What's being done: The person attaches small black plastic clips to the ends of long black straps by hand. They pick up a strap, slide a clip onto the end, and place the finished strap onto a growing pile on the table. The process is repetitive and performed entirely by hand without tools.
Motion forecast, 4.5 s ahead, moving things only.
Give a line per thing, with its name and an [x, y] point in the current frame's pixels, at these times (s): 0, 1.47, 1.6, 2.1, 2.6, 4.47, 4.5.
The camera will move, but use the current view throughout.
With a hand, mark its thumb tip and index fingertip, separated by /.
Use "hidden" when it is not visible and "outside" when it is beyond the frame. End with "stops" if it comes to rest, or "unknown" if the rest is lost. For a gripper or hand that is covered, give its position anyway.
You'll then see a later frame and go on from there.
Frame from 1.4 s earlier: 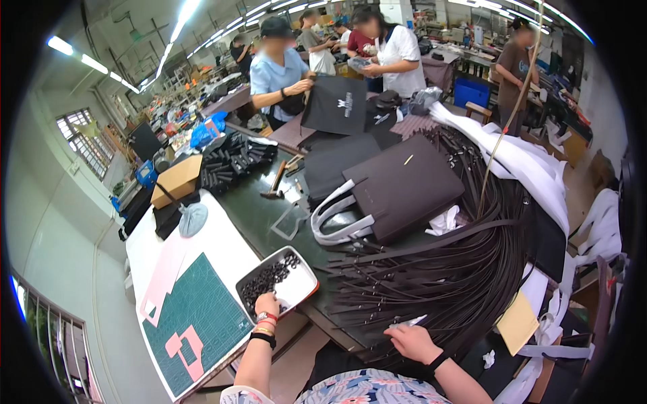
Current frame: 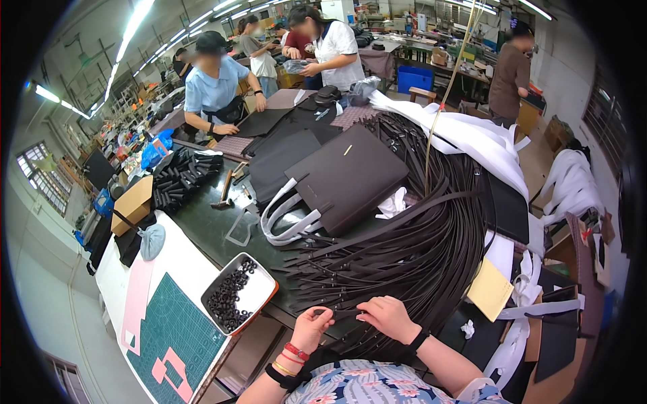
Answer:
long black strap: [349, 313] [347, 307] [341, 310] [349, 336] [348, 316] [370, 327] [371, 327]
small black plastic clip: [329, 313] [349, 306] hidden hidden hidden hidden hidden
left hand: [330, 313]/[332, 311] [343, 302]/[350, 310] [339, 315]/[340, 319] [349, 342]/[347, 334] [327, 327]/[323, 325] [372, 339]/[369, 328] [373, 340]/[370, 329]
right hand: [361, 319]/[359, 304] [354, 316]/[359, 307] [354, 316]/[354, 305] [357, 335]/[352, 328] [381, 316]/[378, 308] [378, 317]/[378, 316] [377, 314]/[377, 313]

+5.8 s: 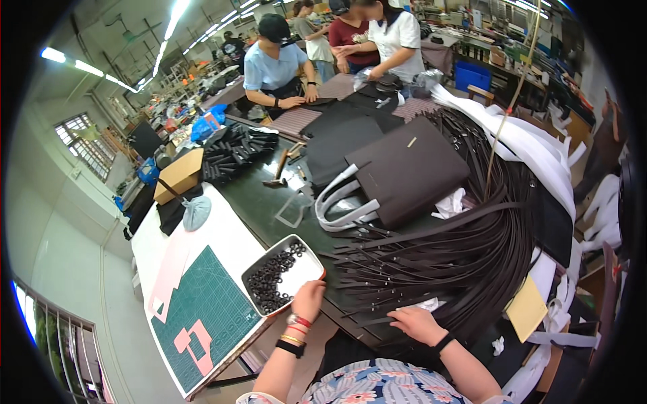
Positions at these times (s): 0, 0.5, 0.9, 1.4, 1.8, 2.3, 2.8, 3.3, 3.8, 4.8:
long black strap: [384, 320] [388, 326] [387, 311] [391, 304] [393, 305] [390, 310] [396, 315] [392, 311] stops
small black plastic clip: hidden hidden [327, 279] [373, 300] [375, 302] [374, 308] [390, 313] hidden hidden hidden
left hand: [323, 289]/[322, 284] [283, 281]/[283, 281] [319, 278]/[322, 275] [366, 300]/[373, 295] [368, 303]/[369, 295] [369, 309]/[368, 299] [384, 314]/[382, 304] [391, 309]/[397, 311] [393, 310]/[399, 306] [388, 307]/[392, 309]
right hand: [392, 325]/[392, 316] [397, 330]/[395, 320] [398, 317]/[397, 310] [408, 311]/[409, 303] [411, 313]/[412, 305] [405, 318]/[407, 311] [397, 321]/[404, 303] [400, 320]/[402, 309] stops

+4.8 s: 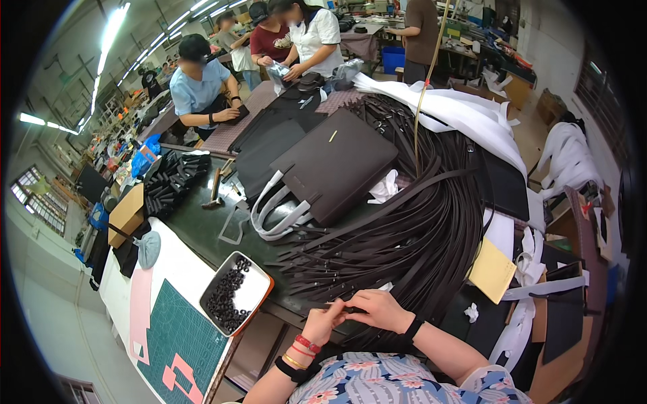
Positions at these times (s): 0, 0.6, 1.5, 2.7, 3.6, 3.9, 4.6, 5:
long black strap: [342, 306] [341, 305] [349, 326] hidden hidden hidden hidden hidden
long black strap: hidden hidden hidden [348, 310] [344, 297] [344, 299] [351, 301] [345, 291]
small black plastic clip: hidden hidden hidden [240, 295] [334, 296] [334, 296] hidden hidden
left hand: [339, 303]/[344, 304] [336, 298]/[342, 300] [352, 327]/[352, 330] [246, 301]/[242, 296] [326, 301]/[329, 291] [330, 304]/[326, 289] [347, 300]/[353, 289] [348, 294]/[352, 291]
right hand: [352, 317]/[349, 304] [354, 312]/[354, 301] [355, 332]/[352, 321] [353, 324]/[347, 315] [359, 303]/[358, 295] [357, 305]/[357, 298] [353, 308]/[353, 298] [357, 301]/[356, 290]

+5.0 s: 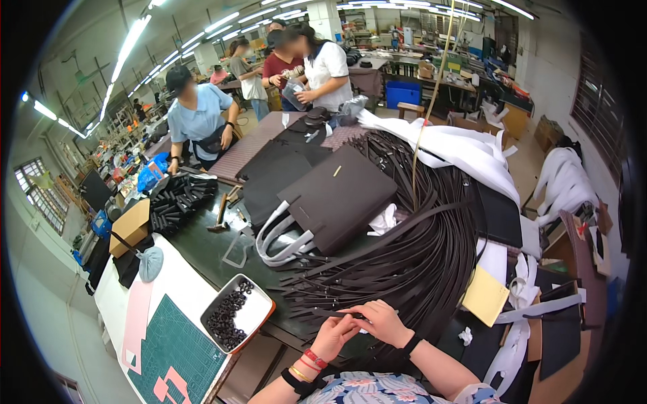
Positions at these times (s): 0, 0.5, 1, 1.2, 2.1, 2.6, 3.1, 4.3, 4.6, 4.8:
long black strap: [346, 314] [348, 316] [347, 317] [353, 316] [343, 318] [356, 321] [368, 338] hidden hidden hidden
left hand: [348, 317]/[352, 315] [349, 317]/[354, 315] [353, 316]/[357, 316] [345, 312]/[350, 318] [344, 316]/[347, 316] [326, 324]/[331, 327] [368, 342]/[368, 337] [364, 344]/[370, 344] [351, 352]/[356, 353] [352, 350]/[356, 348]
right hand: [356, 323]/[356, 313] [363, 321]/[364, 316] [357, 325]/[363, 319] [361, 326]/[364, 318] [351, 326]/[354, 318] [378, 323]/[375, 319] [377, 343]/[375, 341] [434, 329]/[455, 318] [376, 334]/[370, 328] [371, 332]/[368, 330]

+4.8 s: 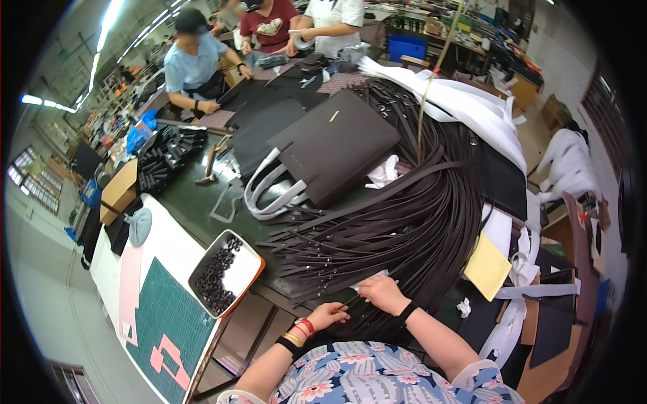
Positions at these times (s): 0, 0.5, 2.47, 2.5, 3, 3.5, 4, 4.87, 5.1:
long black strap: [354, 300] [353, 296] [361, 275] [361, 275] [362, 279] [367, 274] [368, 265] stops
small black plastic clip: hidden hidden [347, 272] [347, 272] [360, 277] [365, 274] hidden hidden hidden
left hand: [345, 313]/[349, 312] [245, 279]/[243, 275] [341, 278]/[337, 267] [342, 278]/[337, 267] [359, 284]/[355, 272] [357, 274]/[360, 270] [370, 267]/[374, 264] stops
right hand: [364, 296]/[362, 294] [366, 296]/[363, 288] [374, 280]/[376, 273] [373, 279]/[376, 273] [369, 286]/[370, 277] [378, 282]/[380, 273] [380, 275]/[377, 260] stops

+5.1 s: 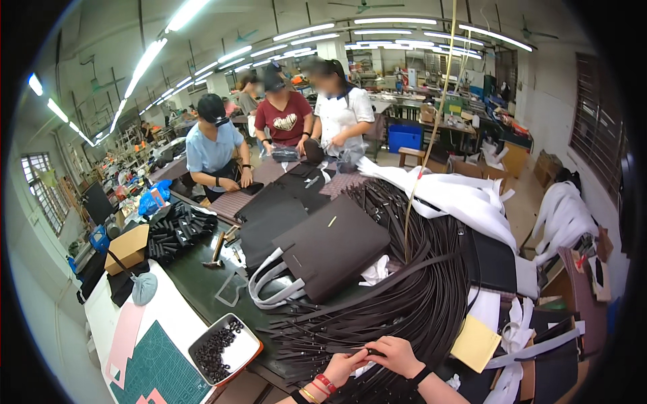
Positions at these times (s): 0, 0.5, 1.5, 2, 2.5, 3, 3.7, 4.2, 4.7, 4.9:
long black strap: hidden hidden hidden [340, 391] [344, 402] [332, 403] [333, 368] [335, 368] [337, 364] [332, 362]
small black plastic clip: hidden hidden hidden hidden hidden hidden [318, 364] [319, 363] [328, 361] [338, 363]
left hand: [363, 351]/[368, 350] [360, 348]/[365, 347] [351, 352]/[355, 358] [341, 353]/[343, 366] [214, 356]/[213, 352] [231, 365]/[229, 364] [312, 362]/[318, 356] [315, 369]/[314, 360] [322, 365]/[321, 354] [334, 365]/[336, 357]
right hand: [369, 356]/[369, 347] [366, 356]/[369, 351] [361, 394]/[365, 393] [351, 394]/[347, 388] [355, 403]/[356, 398] outside/[345, 398] [339, 378]/[348, 367] [348, 373]/[351, 376] [347, 367]/[350, 373] [340, 374]/[344, 369]

